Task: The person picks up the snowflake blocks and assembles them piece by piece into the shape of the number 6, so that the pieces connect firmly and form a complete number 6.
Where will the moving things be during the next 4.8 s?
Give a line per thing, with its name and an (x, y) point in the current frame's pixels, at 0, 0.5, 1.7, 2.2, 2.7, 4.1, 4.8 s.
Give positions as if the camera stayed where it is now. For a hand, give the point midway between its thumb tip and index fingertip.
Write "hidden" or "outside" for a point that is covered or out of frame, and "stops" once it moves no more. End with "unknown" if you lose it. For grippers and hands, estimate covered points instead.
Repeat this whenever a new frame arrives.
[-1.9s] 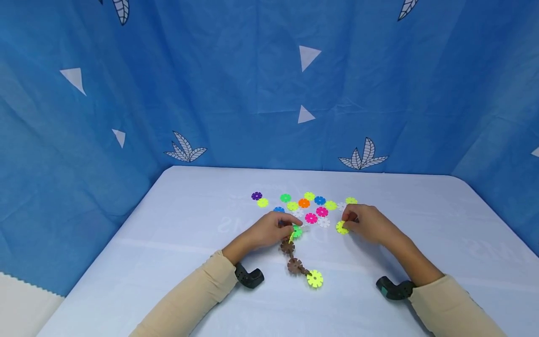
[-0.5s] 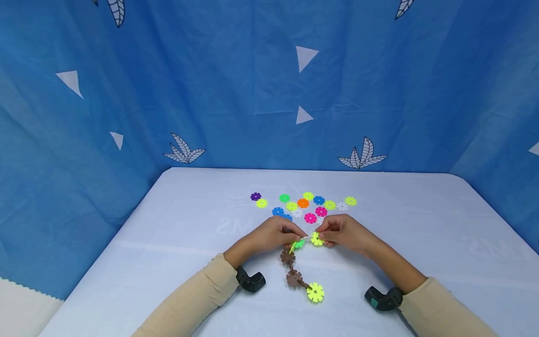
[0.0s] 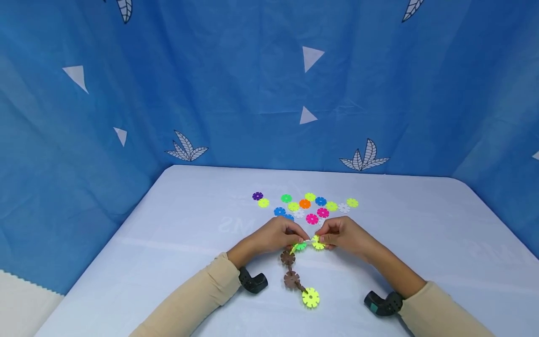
neon yellow snowflake block: (318, 242) (318, 238) (317, 232) (315, 231) (313, 230) stops
white snowflake block: (343, 207) (343, 207) (345, 209) (346, 214) (328, 228) (322, 231) (321, 232)
right hand: (318, 242) (325, 231) (348, 212) (350, 216) (333, 231) (326, 239) (327, 228)

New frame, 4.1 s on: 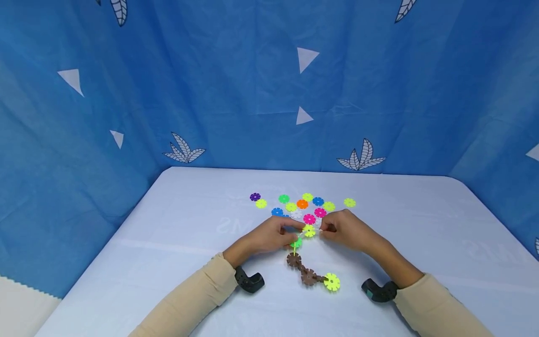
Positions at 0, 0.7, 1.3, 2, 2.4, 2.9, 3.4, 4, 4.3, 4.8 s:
chain of linked snowflake blocks: (294, 260) (294, 261) (293, 263) (292, 269) (292, 270) (291, 272) (293, 272) stops
neon yellow snowflake block: (309, 231) (308, 231) (307, 232) (301, 235) (302, 237) (301, 238) stops
white snowflake block: (318, 231) (318, 232) (317, 232) (312, 234) (311, 236) (310, 236) stops
white snowflake block: hidden hidden (327, 226) (323, 232) (321, 235) (320, 237) (318, 235) stops
right hand: (323, 239) (324, 228) (330, 231) (325, 230) (323, 233) (320, 237) (321, 230) (354, 207) (352, 209) (354, 215)

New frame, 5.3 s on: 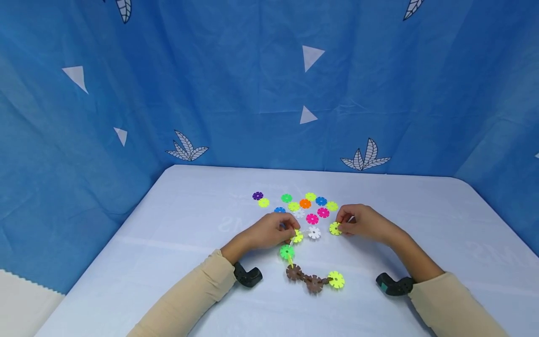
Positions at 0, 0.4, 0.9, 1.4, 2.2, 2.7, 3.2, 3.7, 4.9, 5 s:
chain of linked snowflake blocks: (294, 271) (297, 272) (299, 275) (302, 277) (305, 279) (306, 280) stops
neon yellow snowflake block: (335, 228) (325, 234) (323, 233) (320, 235) stops
neon yellow snowflake block: (332, 206) (332, 206) (332, 206) (332, 206) (332, 206) (332, 206) (332, 206) (332, 209) (330, 235) (331, 234)
right hand: (339, 230) (330, 237) (329, 238) (326, 240) (325, 241) (323, 241) (334, 218) (333, 211) (332, 236) (332, 235)

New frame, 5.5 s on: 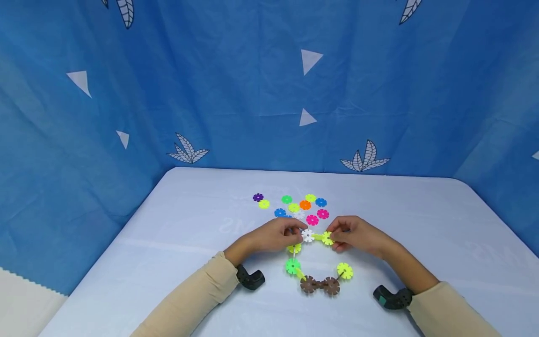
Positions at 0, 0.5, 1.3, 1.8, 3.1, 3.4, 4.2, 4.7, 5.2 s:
neon yellow snowflake block: (294, 247) (295, 249) (287, 257) (287, 256) (288, 254) (288, 258) (291, 263) (293, 267) (292, 269)
white snowflake block: (307, 236) (308, 236) (299, 243) (298, 243) (297, 240) (298, 244) (297, 246) (296, 249) (293, 249)
neon yellow snowflake block: (318, 238) (318, 237) (308, 242) (307, 239) (305, 236) (304, 238) (302, 240) stops
neon yellow snowflake block: (327, 239) (325, 238) (318, 242) (316, 239) (312, 234) (311, 236) (309, 236) stops
pink snowflake block: (323, 213) (323, 213) (323, 213) (322, 214) (326, 237) (322, 237) (319, 237) stops
right hand: (328, 238) (327, 239) (321, 239) (324, 216) (330, 242) (327, 243) (323, 244) stops

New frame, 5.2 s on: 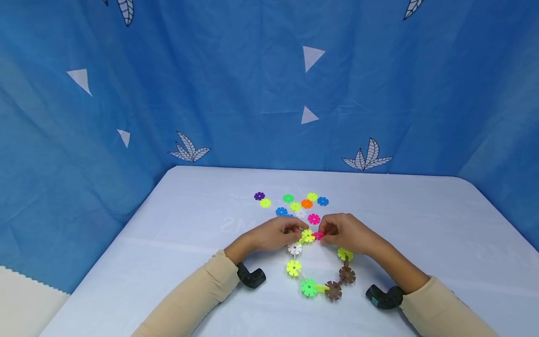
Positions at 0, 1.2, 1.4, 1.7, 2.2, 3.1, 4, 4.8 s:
pink snowflake block: (318, 236) (318, 236) (314, 236) (315, 236) (313, 237) (311, 236) (307, 236) (304, 234)
pink snowflake block: (314, 219) (314, 219) (314, 219) (314, 219) (320, 225) (320, 236) (316, 235) (313, 234)
blue snowflake block: (323, 201) (323, 201) (323, 201) (323, 201) (323, 201) (323, 201) (323, 201) (329, 214)
right hand: (321, 243) (326, 241) (326, 238) (323, 223) (322, 227) (325, 235) (321, 230) (330, 214)

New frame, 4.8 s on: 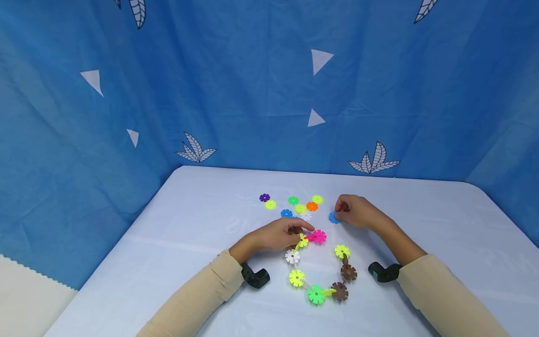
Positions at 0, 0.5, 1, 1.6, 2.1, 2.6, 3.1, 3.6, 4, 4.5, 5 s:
chain of linked snowflake blocks: (324, 294) (326, 290) (327, 290) (327, 290) (327, 292) (325, 292) (325, 291) (329, 288) (333, 291) (337, 291) (338, 295)
neon yellow snowflake block: (296, 278) (301, 277) (302, 277) (302, 279) (300, 280) (300, 279) (301, 280) (305, 280) (310, 285) (313, 288) (313, 293)
white snowflake block: (292, 256) (293, 256) (294, 257) (294, 257) (293, 258) (293, 259) (293, 258) (294, 260) (296, 266) (298, 268) (296, 274)
neon yellow snowflake block: (298, 247) (298, 247) (298, 247) (298, 248) (297, 248) (297, 248) (297, 248) (298, 249) (298, 254) (300, 256) (296, 264)
neon yellow snowflake block: (302, 241) (302, 240) (302, 240) (303, 241) (302, 243) (301, 243) (301, 243) (301, 243) (301, 247) (301, 249) (297, 253)
pink snowflake block: (310, 237) (309, 236) (308, 235) (308, 235) (308, 236) (307, 236) (307, 237) (307, 237) (306, 240) (306, 241) (302, 246)
pink snowflake block: (318, 237) (317, 233) (316, 232) (316, 234) (315, 234) (315, 234) (315, 235) (315, 236) (313, 238) (313, 240) (308, 240)
blue snowflake block: (334, 217) (330, 233) (328, 235) (326, 235) (325, 236) (327, 236) (326, 237) (325, 236) (323, 236) (323, 237) (319, 240)
right hand: (336, 217) (335, 236) (333, 240) (331, 241) (330, 242) (331, 239) (339, 244) (338, 238) (337, 239) (334, 238) (329, 237)

